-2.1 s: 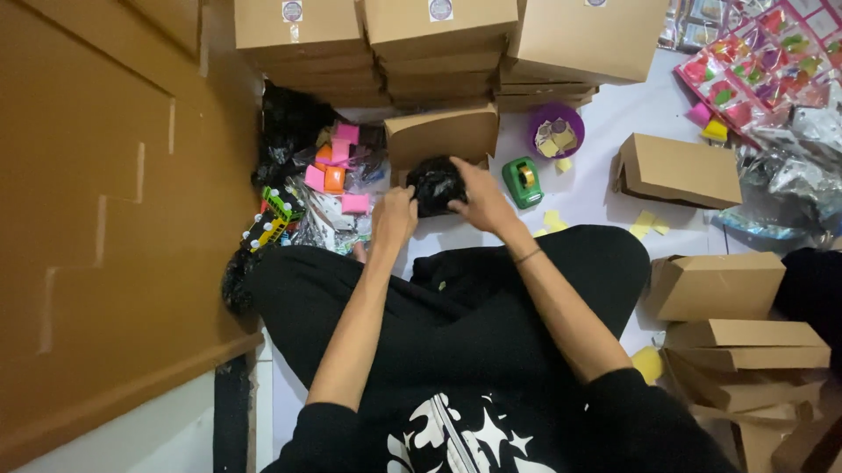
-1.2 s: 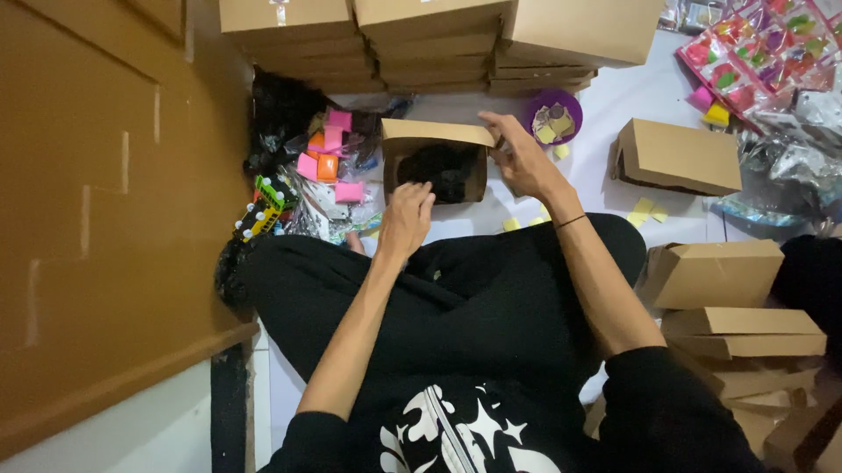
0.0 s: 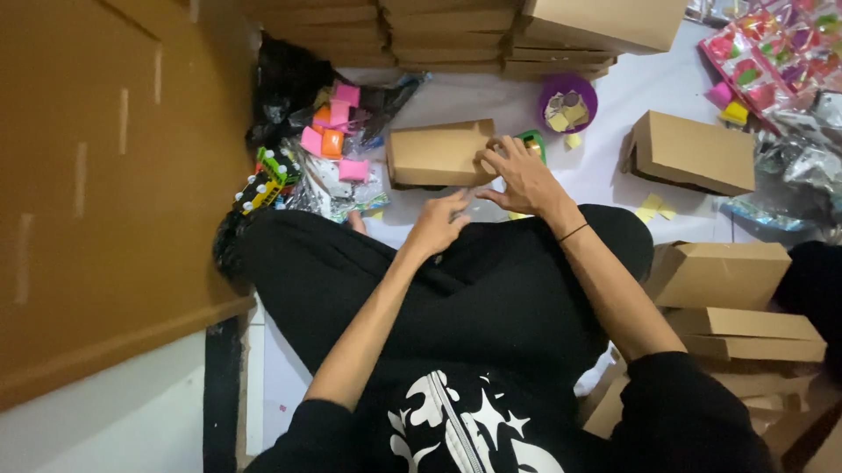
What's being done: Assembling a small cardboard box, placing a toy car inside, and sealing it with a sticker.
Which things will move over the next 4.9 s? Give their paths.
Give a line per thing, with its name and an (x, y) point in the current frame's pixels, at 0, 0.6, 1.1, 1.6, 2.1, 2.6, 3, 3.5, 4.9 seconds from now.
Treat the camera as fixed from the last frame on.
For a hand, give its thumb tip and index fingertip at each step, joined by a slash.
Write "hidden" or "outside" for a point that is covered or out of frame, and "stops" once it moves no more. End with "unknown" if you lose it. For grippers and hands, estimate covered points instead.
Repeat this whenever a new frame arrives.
left hand: (469, 217)/(471, 196) (397, 188)/(392, 176) (390, 175)/(381, 185) (406, 174)/(384, 160) (428, 190)/(400, 152) (446, 191)/(395, 147) (452, 199)/(396, 195) (458, 194)/(462, 189) (402, 176)/(392, 171)
right hand: (476, 199)/(482, 162) (445, 199)/(393, 162) (442, 197)/(392, 176) (481, 202)/(463, 157) (492, 191)/(470, 157) (493, 179)/(470, 161) (476, 190)/(456, 166) (472, 196)/(456, 170) (472, 188)/(465, 146)

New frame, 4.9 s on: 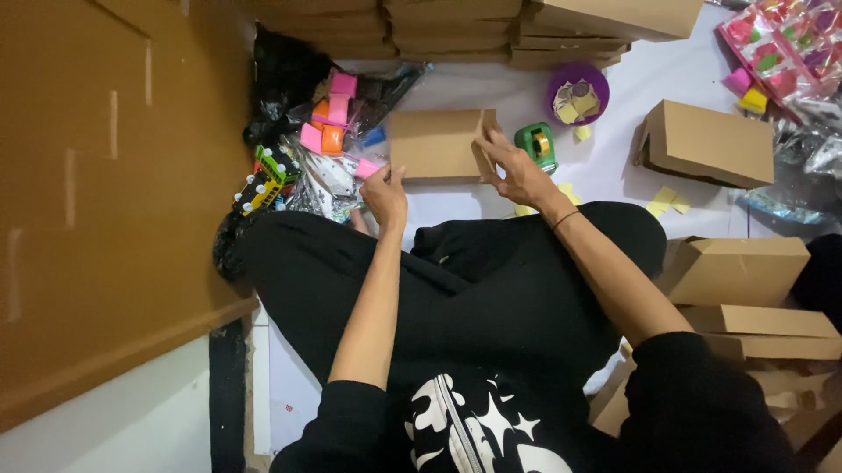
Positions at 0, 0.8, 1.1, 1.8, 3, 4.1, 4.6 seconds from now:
left hand: (405, 169)/(394, 163) (421, 180)/(407, 142) (426, 181)/(419, 144) (547, 153)/(554, 155) (548, 155)/(554, 159) (554, 139)/(554, 139) (562, 157)/(558, 152)
right hand: (477, 181)/(470, 137) (500, 167)/(502, 130) (555, 158)/(557, 149) (549, 158)/(552, 158) (564, 178)/(562, 183) (560, 175)/(568, 177) (593, 147)/(590, 146)

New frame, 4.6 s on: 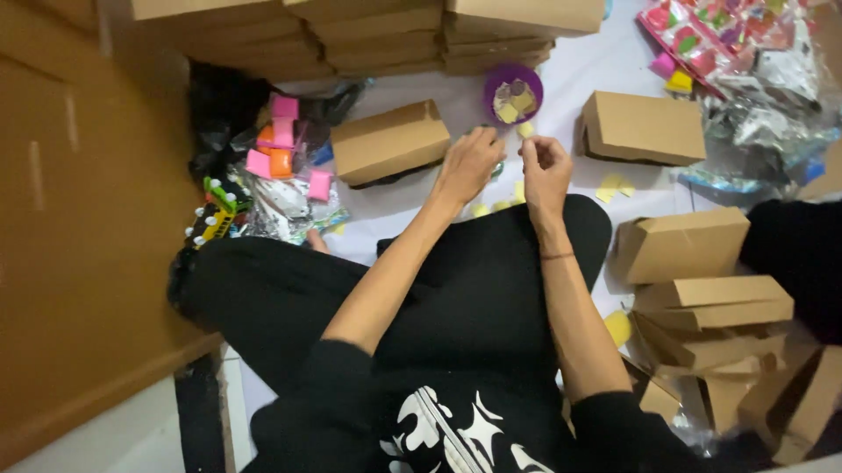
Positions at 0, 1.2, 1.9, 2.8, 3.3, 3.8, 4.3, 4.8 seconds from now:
small brown cardboard box: (389, 142) (395, 149) (394, 139) (409, 142) (425, 142) stops
left hand: (503, 156)/(499, 151) (369, 200)/(349, 164) (359, 187)/(385, 145) (359, 181)/(334, 127) (373, 179)/(375, 179) (390, 177)/(384, 170) (382, 173)/(380, 166) (392, 180)/(370, 134)
right hand: (526, 143)/(524, 143) (433, 162)/(451, 138) (437, 148)/(457, 128) (440, 126)/(460, 102) (380, 156)/(377, 123) (373, 145)/(378, 121) (389, 165)/(386, 134) (397, 169)/(392, 123)

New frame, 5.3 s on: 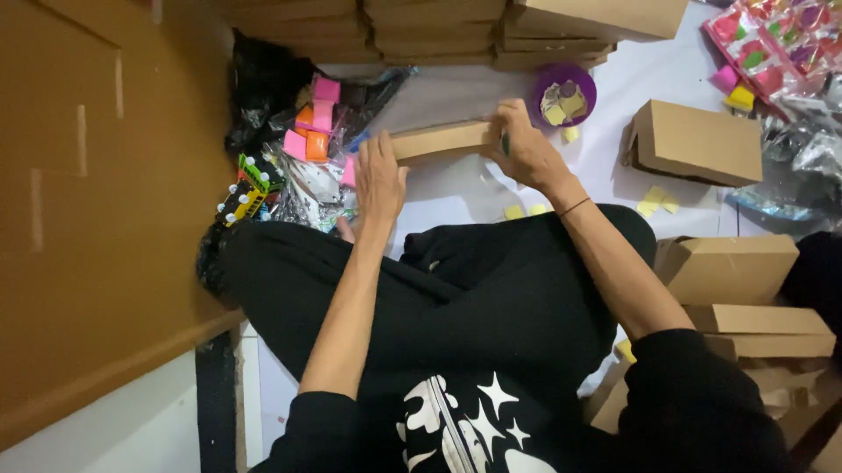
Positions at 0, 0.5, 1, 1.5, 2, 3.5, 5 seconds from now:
left hand: (406, 171)/(386, 132) (437, 155)/(452, 140) (435, 158)/(446, 149) (435, 160)/(454, 151) (439, 162)/(451, 152) (464, 187)/(469, 178) (445, 194)/(449, 135)
right hand: (481, 152)/(491, 119) (487, 133)/(488, 127) (448, 160)/(448, 161) (448, 161)/(450, 160) (451, 167)/(457, 161) (469, 159)/(467, 178) (456, 171)/(465, 162)

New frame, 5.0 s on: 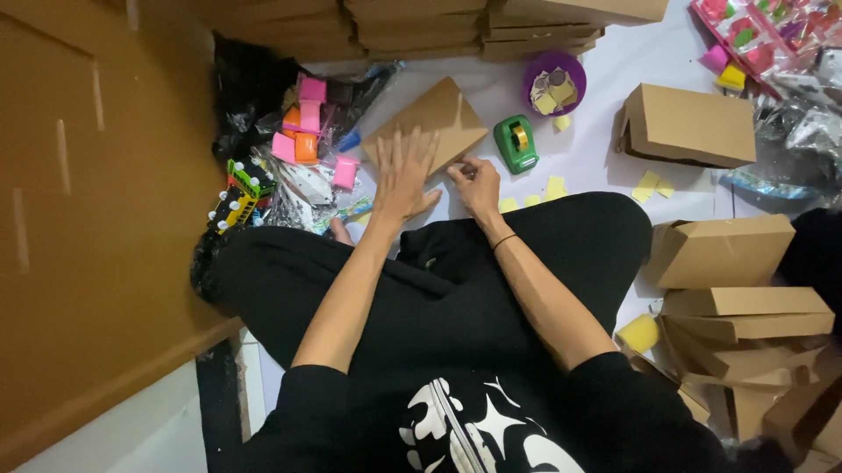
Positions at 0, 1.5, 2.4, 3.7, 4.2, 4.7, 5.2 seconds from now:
small brown cardboard box: (424, 135) (421, 147) (422, 156) (429, 160) (431, 160) (423, 177) (423, 177)
small purple and white sticker: hidden hidden hidden hidden hidden (462, 179) (451, 218)
left hand: (438, 191)/(439, 132) (414, 180)/(433, 140) (413, 188)/(429, 148) (387, 167)/(366, 160) (381, 155)/(363, 147) (455, 169)/(464, 164) (448, 206)/(451, 199)
right hand: (448, 167)/(457, 158) (428, 162)/(433, 156) (488, 133)/(512, 128) (574, 79)/(563, 74) (564, 74)/(564, 77) (460, 178)/(467, 162) (462, 226)/(461, 233)

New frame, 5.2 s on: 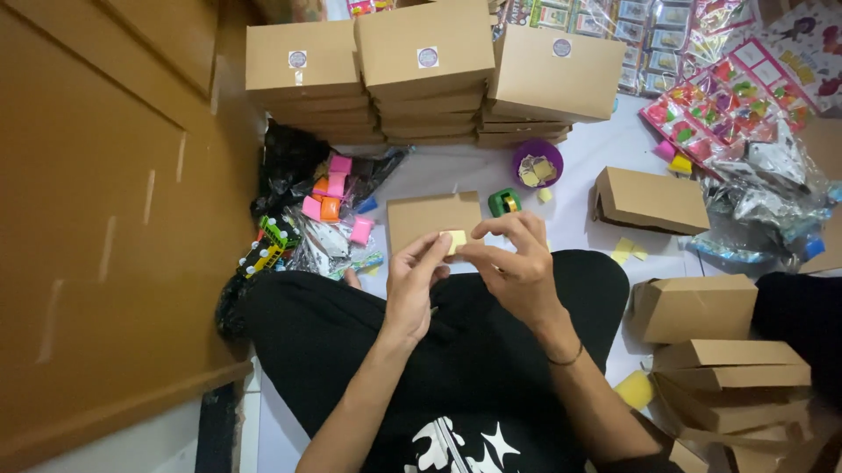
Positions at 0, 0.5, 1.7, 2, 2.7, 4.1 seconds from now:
small purple and white sticker: (454, 242) (461, 224) (461, 259) (466, 270) (469, 275) (470, 279)
left hand: (452, 233)/(454, 232) (459, 224)/(461, 225) (457, 262)/(459, 261) (453, 270)/(459, 271) (449, 269)/(466, 278) (457, 279)/(469, 286)
right hand: (463, 244)/(462, 249) (463, 221)/(466, 215) (459, 265)/(468, 265) (462, 266)/(474, 272) (471, 273)/(478, 277) (468, 274)/(473, 282)

